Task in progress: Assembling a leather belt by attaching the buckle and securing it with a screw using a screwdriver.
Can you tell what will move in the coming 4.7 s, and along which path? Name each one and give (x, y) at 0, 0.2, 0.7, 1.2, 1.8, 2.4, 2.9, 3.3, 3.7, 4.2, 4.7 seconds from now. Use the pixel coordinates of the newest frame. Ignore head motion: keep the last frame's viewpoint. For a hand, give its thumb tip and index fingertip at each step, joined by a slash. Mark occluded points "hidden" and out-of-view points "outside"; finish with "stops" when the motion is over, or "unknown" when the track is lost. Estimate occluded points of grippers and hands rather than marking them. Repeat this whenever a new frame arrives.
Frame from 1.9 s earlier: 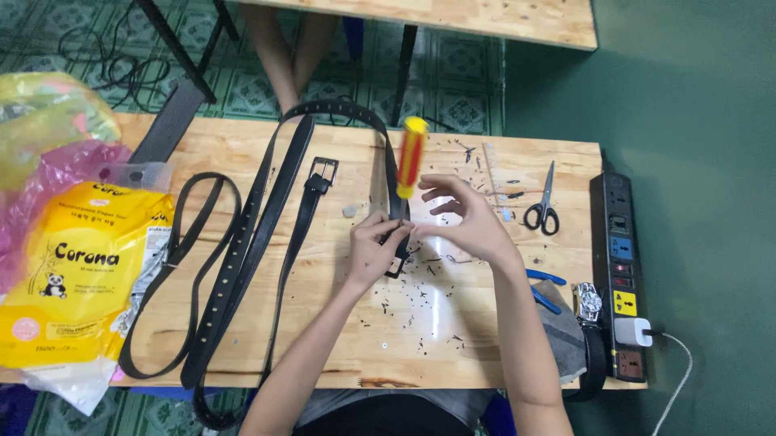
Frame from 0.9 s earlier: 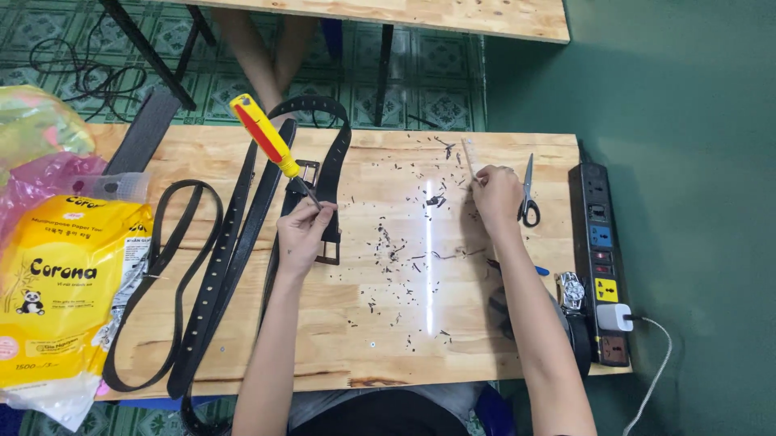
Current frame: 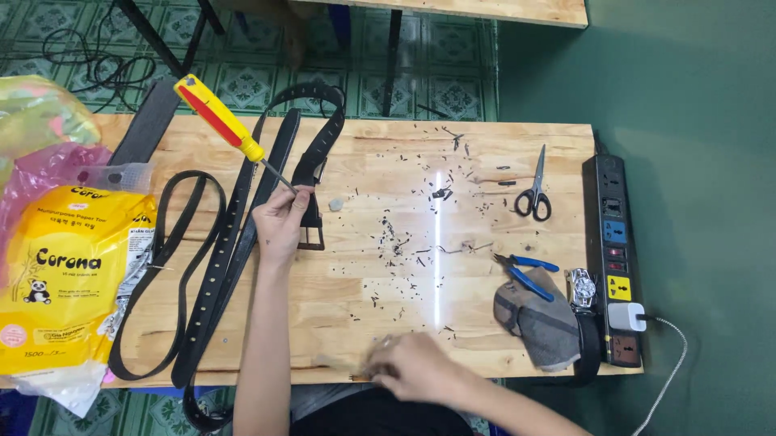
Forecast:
yellow and red screwdriver: (236, 134) (244, 132) (249, 135) (253, 136) (263, 137) (246, 135) (229, 139) (234, 140) (233, 140) (227, 142) (282, 143)
black perforated belt with dark buckle: (325, 139) (326, 139) (326, 141) (327, 139) (331, 141) (313, 140) (303, 138) (306, 138) (303, 142) (302, 138) (316, 139)
clear plastic ruler: (343, 365) (382, 329) hidden hidden hidden (375, 238) (321, 202) (324, 196) (321, 193) (337, 198) (545, 212)
black leather scraps: (400, 246) (400, 246) (430, 229) stops
left hand: (308, 192)/(312, 188) (310, 193)/(314, 193) (313, 194)/(318, 190) (319, 191)/(323, 191) (326, 196)/(327, 195) (301, 196)/(303, 193) (294, 194)/(296, 191) (293, 194)/(296, 193) (291, 196)/(294, 194) (291, 195)/(294, 193) (317, 203)/(318, 196)
right hand: (374, 380)/(364, 374) (391, 342)/(379, 344) (439, 268)/(435, 262) (436, 314)/(434, 314) (451, 307)/(451, 303) (393, 264)/(396, 252) (340, 214)/(341, 201) (339, 207)/(342, 193) (327, 208)/(331, 192) (342, 209)/(346, 197) (536, 226)/(559, 219)

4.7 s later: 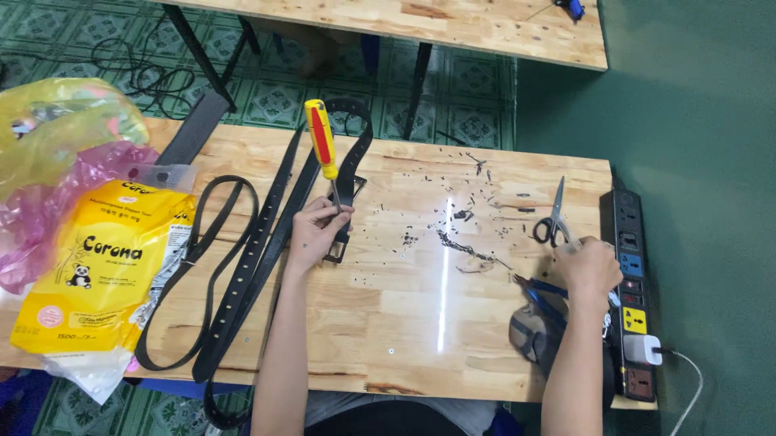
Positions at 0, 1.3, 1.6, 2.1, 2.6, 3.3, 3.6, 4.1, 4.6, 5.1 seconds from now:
yellow and red screwdriver: (326, 155) (290, 148) (272, 146) (284, 148) (285, 147) (326, 151) (294, 154) (310, 155) (321, 154) (321, 155)
black perforated belt with dark buckle: (356, 154) (331, 153) (330, 152) (330, 152) (334, 151) (362, 153) (350, 150) (351, 153) (357, 151) (354, 146)
black belt with silver buckle: (298, 197) (298, 197) (298, 197) (298, 197) (330, 218) (299, 194) stops
clear plastic ruler: (566, 239) (306, 334) (325, 298) (353, 244) (378, 197) (378, 200) (429, 198) (430, 242) (430, 296) (412, 206)
left hand: (351, 213)/(353, 206) (318, 204)/(321, 199) (313, 203)/(315, 199) (320, 204)/(320, 198) (317, 203)/(319, 198) (362, 209)/(362, 203) (344, 203)/(346, 198) stops
right hand: (557, 252)/(579, 246) (328, 343)/(315, 335) (330, 266)/(331, 261) (386, 238)/(387, 230) (381, 208)/(383, 209) (385, 213)/(383, 211) (430, 215)/(431, 213) (424, 242)/(424, 238) (450, 312)/(445, 310) (418, 218)/(418, 210)

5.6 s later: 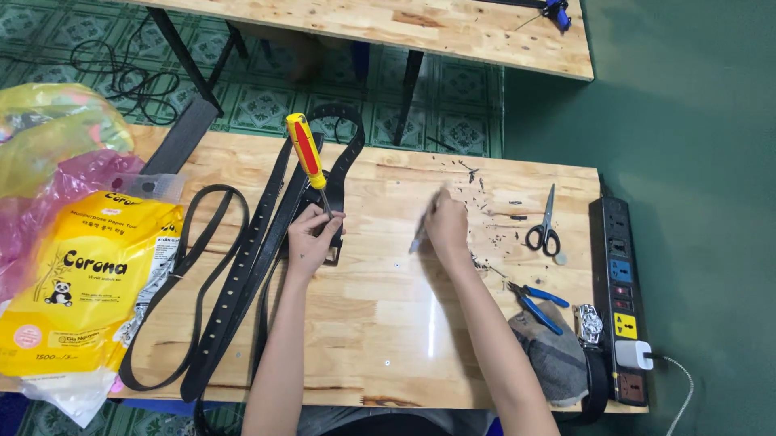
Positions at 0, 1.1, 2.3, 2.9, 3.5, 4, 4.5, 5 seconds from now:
clear plastic ruler: (424, 228) (455, 174) (504, 202) (493, 223) (449, 233) (526, 195) (563, 205) (548, 183)
black-handled scissors: (546, 225) (546, 225) (546, 225) (546, 225) (546, 225) (546, 225) (546, 225) (560, 217)
black leather scraps: (474, 218) (460, 236) (460, 236) (463, 238) (466, 248) (476, 245) stops
right hand: (432, 205)/(437, 197) (455, 175)/(446, 176) (513, 201)/(504, 194) (505, 226)/(497, 221) (471, 229)/(460, 229) (534, 210)/(530, 199) (547, 216)/(557, 224) (540, 205)/(550, 206)

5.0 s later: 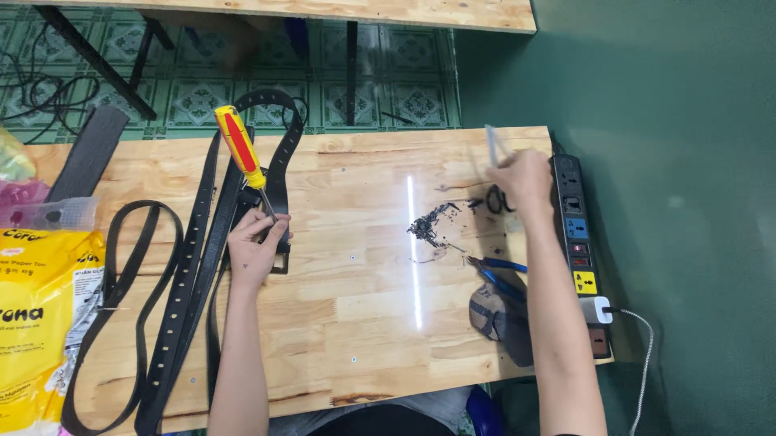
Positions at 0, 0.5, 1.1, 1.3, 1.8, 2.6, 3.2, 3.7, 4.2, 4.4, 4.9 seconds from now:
yellow and red screwdriver: (249, 163) (247, 163) (251, 162) (252, 164) (254, 164) (254, 164) (255, 164) (255, 164) (255, 165) (254, 165) (319, 178)
black perforated belt with dark buckle: (284, 151) (284, 151) (287, 150) (289, 149) (287, 148) (290, 148) (289, 148) (286, 152) (282, 153) (283, 154) (300, 168)
clear plastic ruler: (493, 150) (432, 178) (515, 197) (516, 225) (498, 160) (519, 195) (460, 204) (476, 221) (449, 203) (462, 186) (478, 209)
black-handled scissors: (501, 188) (387, 175) stops
small gray coin: (514, 226) (514, 226) (510, 195) (508, 186) (505, 163) (498, 163) stops
left hand: (287, 219)/(288, 214) (287, 219)/(287, 214) (290, 218)/(291, 213) (292, 219)/(292, 215) (289, 222)/(289, 216) (290, 220)/(291, 215) (291, 221)/(291, 215) (288, 221)/(288, 215) (288, 222)/(288, 216) (289, 222)/(287, 217) (330, 238)/(330, 231)
right hand: (489, 174)/(499, 173) (394, 181)/(390, 183) (519, 216)/(523, 210) (515, 224)/(518, 221) (497, 166)/(503, 166) (529, 208)/(526, 212) (474, 217)/(468, 210) (487, 214)/(481, 214) (464, 214)/(456, 214) (491, 205)/(479, 193) (382, 232)/(387, 199)

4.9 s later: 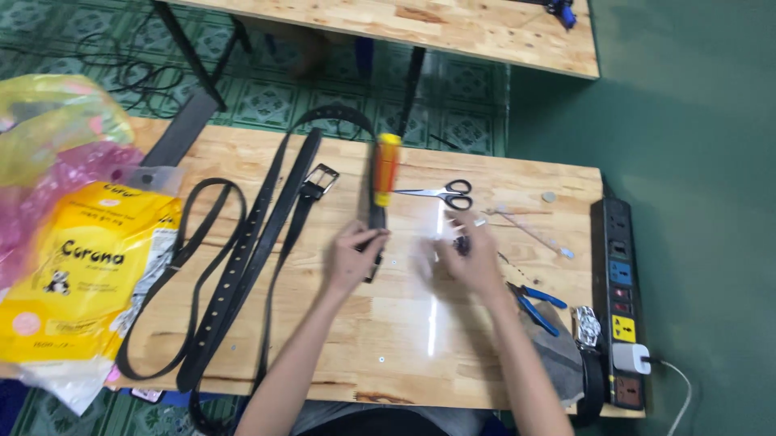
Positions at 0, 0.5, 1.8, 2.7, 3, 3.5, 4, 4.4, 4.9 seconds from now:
yellow and red screwdriver: (384, 182) (442, 220) (436, 262) (436, 252) (439, 258) (438, 249) stops
black perforated belt with dark buckle: (370, 170) (388, 183) (388, 188) stops
left hand: (385, 238)/(386, 231) (407, 267)/(407, 258) (402, 265)/(404, 243) (406, 269)/(409, 258) stops
right hand: (435, 240)/(444, 210) (420, 248)/(426, 233) (413, 256)/(421, 257) (413, 255)/(413, 257) (411, 261)/(409, 250) (412, 257)/(413, 249) stops

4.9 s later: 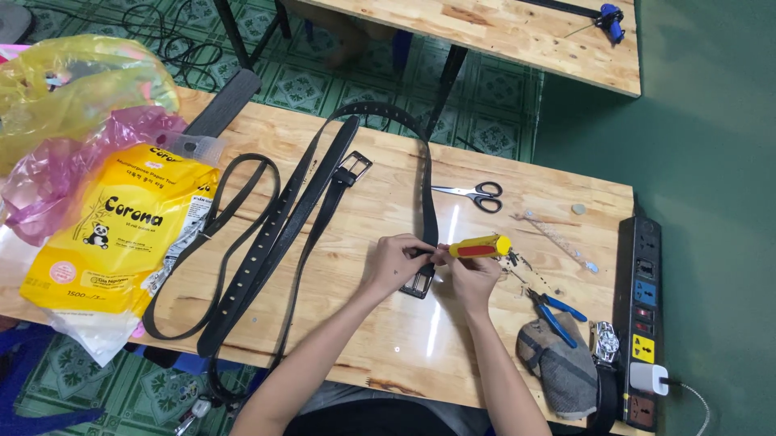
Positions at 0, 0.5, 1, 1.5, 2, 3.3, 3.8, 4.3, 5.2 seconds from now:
yellow and red screwdriver: (470, 248) (462, 227) (449, 215) (445, 221) (438, 221) (446, 216) (442, 218) (442, 218) (525, 232)
black perforated belt with dark buckle: (426, 182) (417, 176) stops
left hand: (433, 259)/(437, 248) (426, 247)/(429, 233) (410, 214)/(420, 212) (403, 218)/(411, 218) (400, 218)/(407, 221) (404, 221)/(409, 214) stops
right hand: (440, 250)/(444, 247) (439, 227)/(467, 192) (445, 220)/(442, 194) (440, 225)/(444, 204) (431, 227)/(442, 206) (451, 217)/(453, 203) (443, 219)/(446, 210) (444, 220)/(446, 212) (565, 231)/(577, 216)

